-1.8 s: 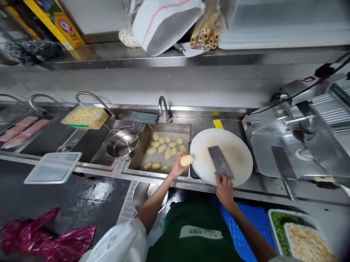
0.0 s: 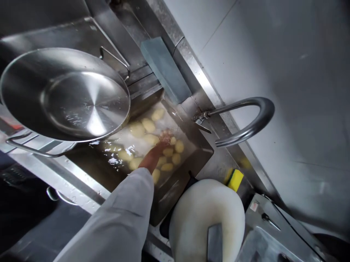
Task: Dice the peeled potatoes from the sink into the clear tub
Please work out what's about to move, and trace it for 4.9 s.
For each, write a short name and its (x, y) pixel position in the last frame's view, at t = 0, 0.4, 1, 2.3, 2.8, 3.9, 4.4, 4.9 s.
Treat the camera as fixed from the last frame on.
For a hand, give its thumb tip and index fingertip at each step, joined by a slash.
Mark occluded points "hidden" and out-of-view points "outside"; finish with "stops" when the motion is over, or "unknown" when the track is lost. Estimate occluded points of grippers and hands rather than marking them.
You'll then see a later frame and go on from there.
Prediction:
steel cleaver: hidden (213, 243) (219, 242) (225, 235) (224, 244) (221, 260) (219, 243) (213, 227)
peeled potato: hidden (176, 159) (186, 256) (191, 254) stops
peeled potato: hidden (171, 147) (190, 220) (197, 228) (209, 226) (205, 226) (206, 227) (212, 235)

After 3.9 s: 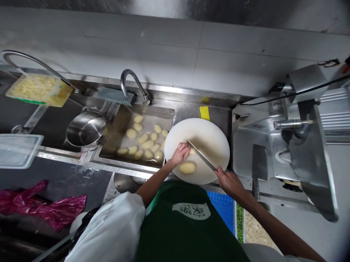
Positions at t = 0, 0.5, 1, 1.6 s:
steel cleaver: (202, 156) (196, 150) (187, 144) (192, 144)
left hand: (190, 151)/(193, 148) (190, 149)/(193, 148) (183, 141)/(184, 140) (197, 131)/(197, 130)
right hand: (216, 172)/(217, 174) (209, 164)/(211, 166) (199, 159)/(199, 155) (201, 156)/(200, 154)

